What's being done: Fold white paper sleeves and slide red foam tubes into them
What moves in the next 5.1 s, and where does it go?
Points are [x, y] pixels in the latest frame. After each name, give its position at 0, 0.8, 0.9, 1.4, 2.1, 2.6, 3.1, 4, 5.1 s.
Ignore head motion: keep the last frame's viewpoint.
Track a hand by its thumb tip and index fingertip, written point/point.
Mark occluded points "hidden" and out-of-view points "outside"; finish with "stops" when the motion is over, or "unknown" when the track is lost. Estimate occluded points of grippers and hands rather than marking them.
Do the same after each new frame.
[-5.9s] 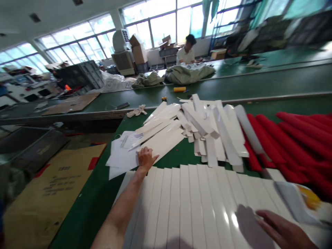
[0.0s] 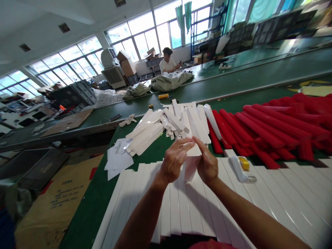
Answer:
white paper sleeve box: [192, 161] [188, 164] [188, 163] [186, 159] [190, 160] [195, 162] [193, 164] [185, 167] [185, 158]
left hand: [188, 152]/[198, 146] [189, 150]/[194, 137] [189, 149]/[194, 137] [187, 155]/[194, 147] [189, 157]/[197, 144] [191, 157]/[201, 146] [190, 158]/[198, 147] [189, 153]/[193, 146] [189, 161]/[191, 145]
right hand: [203, 153]/[194, 139] [179, 159]/[184, 144] [179, 159]/[184, 143] [177, 163]/[180, 145] [183, 165]/[183, 145] [253, 171]/[252, 175] [250, 174]/[254, 177] [235, 184]/[244, 189] [188, 149]/[196, 153]

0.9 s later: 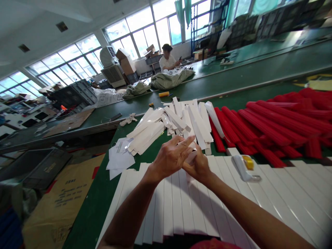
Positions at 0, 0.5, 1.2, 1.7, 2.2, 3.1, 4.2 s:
white paper sleeve box: [190, 164] [188, 160] [192, 161] [197, 163] [196, 165] [187, 168] [187, 159]
left hand: [191, 150]/[196, 136] [190, 156]/[196, 147] [191, 158]/[200, 144] [194, 157]/[204, 146] [192, 159]/[201, 147] [192, 153]/[195, 146] [191, 161]/[193, 145]
right hand: [181, 159]/[185, 143] [178, 163]/[182, 145] [185, 166]/[185, 145] [258, 170]/[256, 174] [254, 173]/[258, 176] [239, 183]/[248, 189] [190, 149]/[198, 153]

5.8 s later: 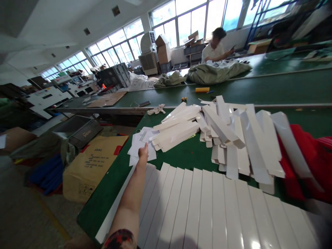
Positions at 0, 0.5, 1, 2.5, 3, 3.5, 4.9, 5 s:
white paper sleeve box: [174, 136] [171, 131] outside outside outside outside outside outside
left hand: [149, 146]/[146, 147] [152, 126]/[151, 126] [312, 183]/[313, 184] unknown

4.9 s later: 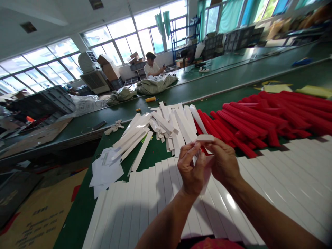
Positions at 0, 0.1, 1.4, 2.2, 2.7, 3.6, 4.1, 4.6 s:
white paper sleeve box: [205, 163] [205, 162] [199, 170] [194, 166] [199, 170] [197, 172] [193, 172] [202, 173]
left hand: [202, 154]/[202, 144] [202, 154]/[202, 144] [198, 154]/[200, 143] [195, 163]/[201, 153] [191, 161]/[199, 148] [190, 162]/[196, 149] [186, 155]/[190, 143] [202, 162]/[205, 147]
right hand: [205, 144]/[203, 141] [204, 144]/[203, 141] [191, 162]/[198, 140] [185, 166]/[187, 146] [201, 164]/[198, 144] [235, 163]/[238, 167] [233, 171]/[237, 174] [217, 160]/[218, 163]

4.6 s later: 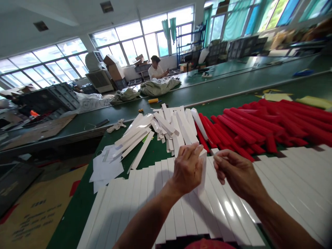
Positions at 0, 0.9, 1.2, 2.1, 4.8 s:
white paper sleeve box: [142, 150] [142, 150] [142, 150] [142, 150] [135, 144]
left hand: [201, 160]/[204, 147] [200, 169]/[198, 147] [206, 171]/[194, 147] [202, 166]/[180, 140] unknown
right hand: [215, 159]/[217, 162] [201, 152]/[206, 157] [197, 162]/[201, 161] [212, 163]/[204, 155] [137, 149]/[135, 148]

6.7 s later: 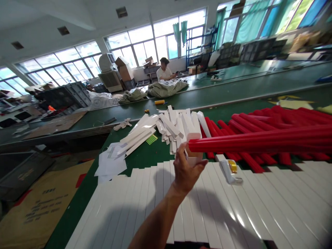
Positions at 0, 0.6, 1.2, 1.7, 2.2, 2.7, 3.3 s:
white paper sleeve box: [193, 154] [194, 173] [188, 161] [187, 167] [186, 169] [185, 172] [184, 172]
left hand: [206, 161]/[185, 143] [206, 172]/[188, 153] [200, 171]/[181, 148] [183, 154]/[176, 137] [188, 161]/[186, 146] [185, 156]/[189, 147] [184, 164]/[191, 155]

